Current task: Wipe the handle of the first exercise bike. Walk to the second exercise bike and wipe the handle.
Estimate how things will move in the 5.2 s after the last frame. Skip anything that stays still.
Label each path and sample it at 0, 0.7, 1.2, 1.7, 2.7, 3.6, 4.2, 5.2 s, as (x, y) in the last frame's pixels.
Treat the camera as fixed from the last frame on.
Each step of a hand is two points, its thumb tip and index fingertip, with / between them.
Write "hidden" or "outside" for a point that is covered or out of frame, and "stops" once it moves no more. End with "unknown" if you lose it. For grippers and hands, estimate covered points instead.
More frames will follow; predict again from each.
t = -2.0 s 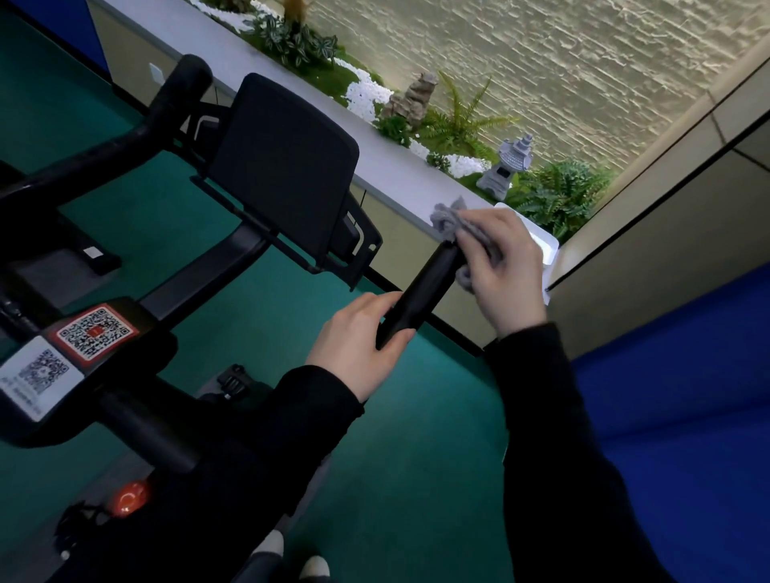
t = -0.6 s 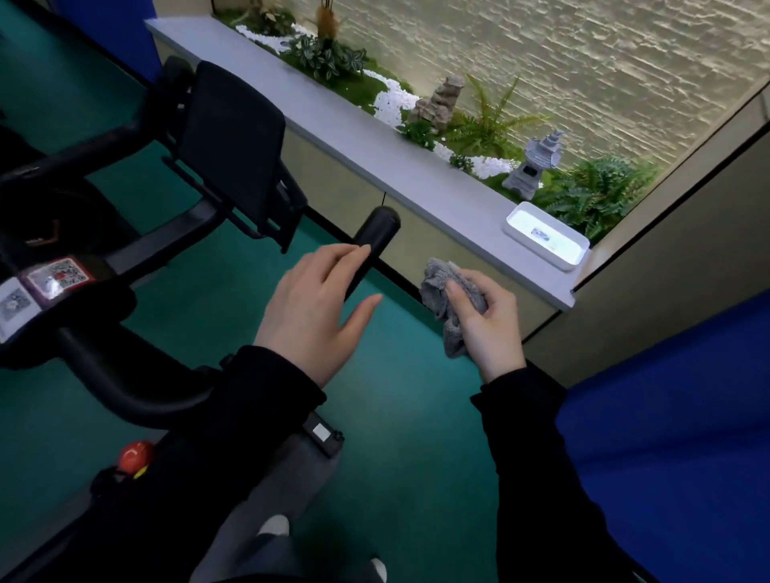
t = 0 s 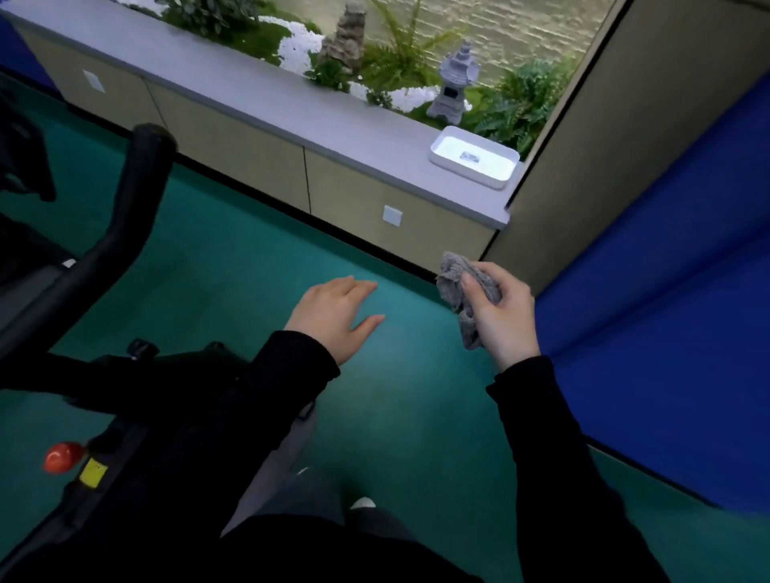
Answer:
gray cloth: (463, 295) (478, 218) (422, 158) (399, 104) (244, 58) (55, 44) outside outside
left hand: (381, 312)/(373, 279) (417, 247)/(405, 222) (358, 199)/(340, 184) (350, 143)/(326, 134) (222, 116)/(196, 117) (66, 96)/(36, 106) outside outside
right hand: (464, 273)/(457, 273) (480, 208)/(475, 206) (422, 149)/(415, 147) (393, 99)/(391, 93) (236, 54)/(232, 53) (43, 41)/(38, 41) outside outside

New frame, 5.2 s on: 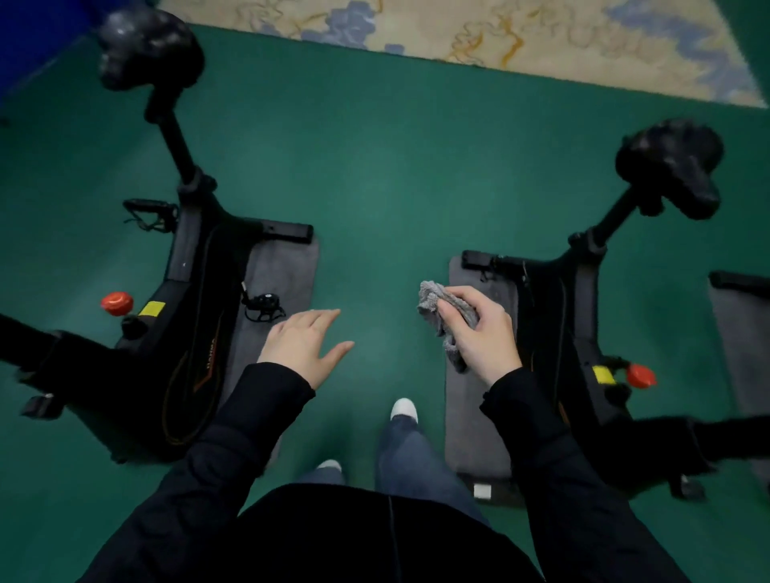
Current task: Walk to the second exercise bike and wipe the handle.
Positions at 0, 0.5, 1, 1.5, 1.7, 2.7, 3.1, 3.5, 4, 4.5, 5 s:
gray cloth: (442, 314) (432, 229) (345, 140) (234, 119) (179, 115) (10, 193) outside outside hidden outside outside
left hand: (350, 338)/(337, 303) (368, 278)/(340, 252) (314, 214)/(284, 200) (241, 201)/(203, 200) (208, 198)/(166, 207) (113, 283)/(74, 344) (68, 379)/(17, 456) outside outside outside outside
right hand: (439, 303)/(436, 297) (425, 221)/(420, 216) (335, 135)/(330, 133) (223, 114)/(218, 117) (172, 112)/(166, 115) outside outside outside unknown

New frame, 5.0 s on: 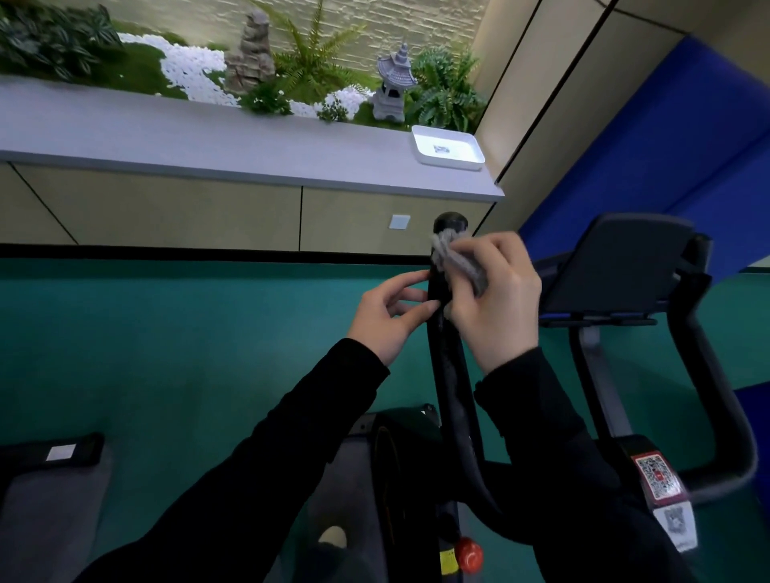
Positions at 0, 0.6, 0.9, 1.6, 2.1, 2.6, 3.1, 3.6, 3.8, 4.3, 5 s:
gray cloth: (456, 258) (485, 213) (468, 243) (458, 301) (482, 256) (425, 236) (427, 235) (431, 219) (459, 232) (447, 325) (472, 370)
left hand: (434, 305)/(432, 270) (435, 304)/(434, 274) (434, 305)/(433, 273) (433, 306)/(433, 273) (436, 303)/(436, 278) (435, 301)/(432, 292) (437, 300)/(433, 292) (432, 302)/(433, 295) (429, 302)/(431, 293) (420, 286)/(426, 293) (470, 289)/(464, 291)
right hand: (460, 262)/(455, 250) (493, 195)/(488, 185) (474, 229)/(456, 219) (469, 279)/(464, 254) (498, 260)/(492, 231) (421, 222)/(394, 234) (429, 223)/(406, 249) (449, 211)/(418, 213) (472, 231)/(449, 218) (458, 334)/(441, 311) (471, 342)/(461, 346)

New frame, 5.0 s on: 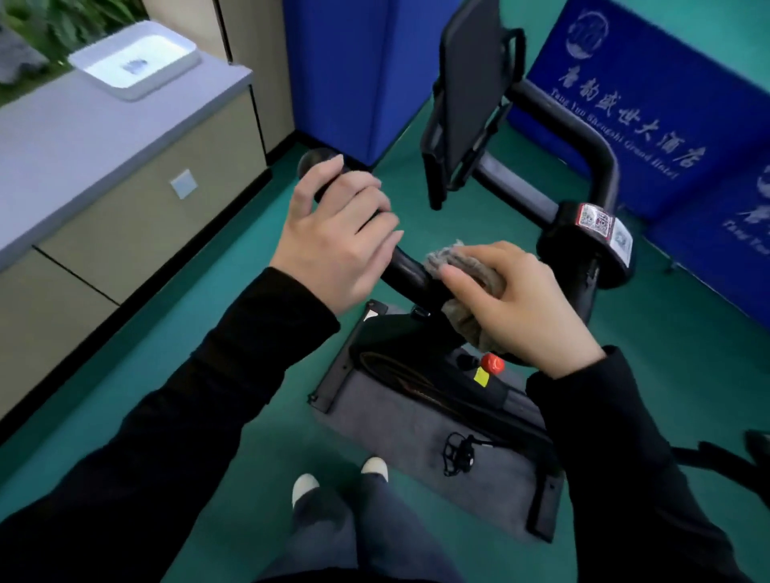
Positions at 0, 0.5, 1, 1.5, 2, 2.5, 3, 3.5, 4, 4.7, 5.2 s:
gray cloth: (464, 284) (429, 270) (466, 301) (478, 310) (445, 285) (421, 287) (397, 311) (368, 322) (389, 332) (426, 347) (465, 359)
left hand: (395, 216)/(384, 220) (388, 214)/(379, 220) (385, 214)/(377, 221) (381, 213)/(374, 223) (393, 221)/(384, 225) (388, 228)/(387, 225) (380, 227)/(385, 221) (380, 229)/(386, 221) (379, 231)/(387, 222) (385, 236)/(390, 220) (439, 279)/(445, 266)
right hand: (442, 262)/(434, 272) (405, 231)/(400, 234) (436, 258)/(430, 274) (461, 269)/(458, 275) (447, 270)/(447, 273) (418, 283)/(421, 282) (397, 304)/(417, 311) (401, 306)/(405, 290) (393, 316)/(403, 306) (443, 334)/(450, 340) (473, 347)/(490, 349)

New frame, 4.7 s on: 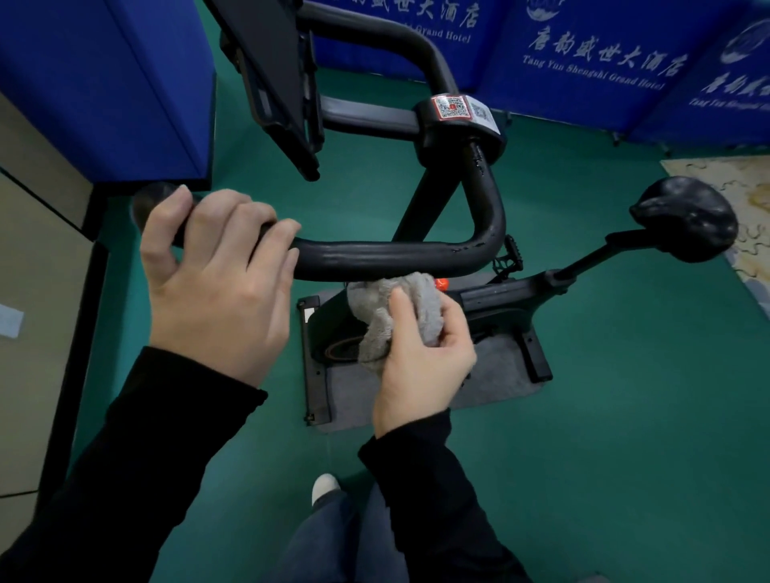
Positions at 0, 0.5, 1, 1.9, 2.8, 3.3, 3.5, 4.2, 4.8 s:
gray cloth: (392, 313) (431, 299) (487, 277) (497, 245) (453, 229) (471, 216) (471, 224) (508, 230) (515, 240)
left hand: (284, 237)/(277, 218) (364, 244)/(359, 229) (376, 245)/(356, 235) (376, 238)/(356, 236) (374, 239)/(355, 239) (372, 240)/(352, 237) (377, 239)/(353, 238) (439, 252)/(419, 240) (447, 246)/(415, 239)
right hand: (398, 291)/(408, 292) (431, 283)/(446, 276) (481, 265)/(497, 250) (478, 233)/(479, 226) (421, 241)/(417, 245) (454, 231)/(444, 239) (450, 238)/(440, 243) (505, 226)/(499, 212) (512, 233)/(511, 219)

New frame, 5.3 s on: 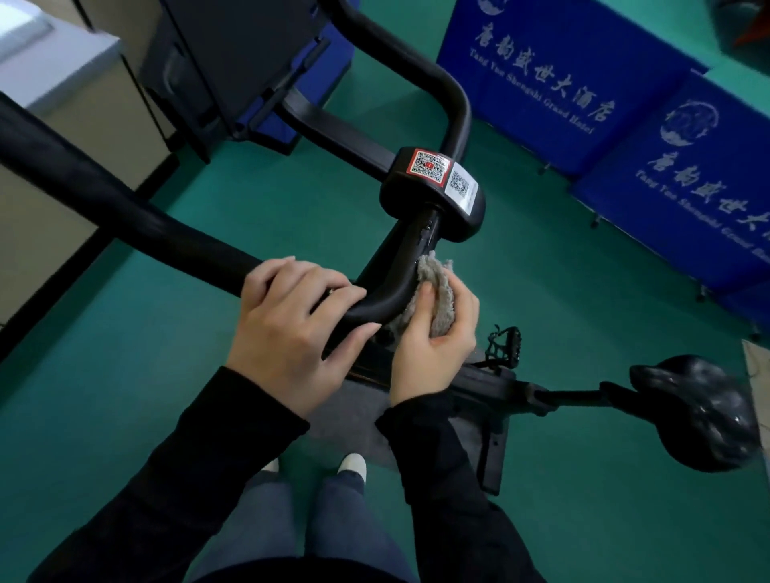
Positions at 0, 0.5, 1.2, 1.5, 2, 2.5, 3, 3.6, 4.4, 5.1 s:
gray cloth: (431, 293) (440, 266) (428, 220) (437, 221) (447, 261) (422, 280) (417, 305) (430, 291) (404, 204) (379, 255)
left hand: (370, 308)/(352, 287) (382, 304)/(366, 292) stops
right hand: (429, 289)/(433, 275) (435, 263)/(438, 250) (418, 220)/(405, 216) (443, 226)/(433, 203) (439, 250)/(441, 241) (409, 263)/(414, 243) (400, 303)/(404, 274) (413, 296)/(433, 269) (439, 210)/(393, 198) (386, 251)/(370, 255)

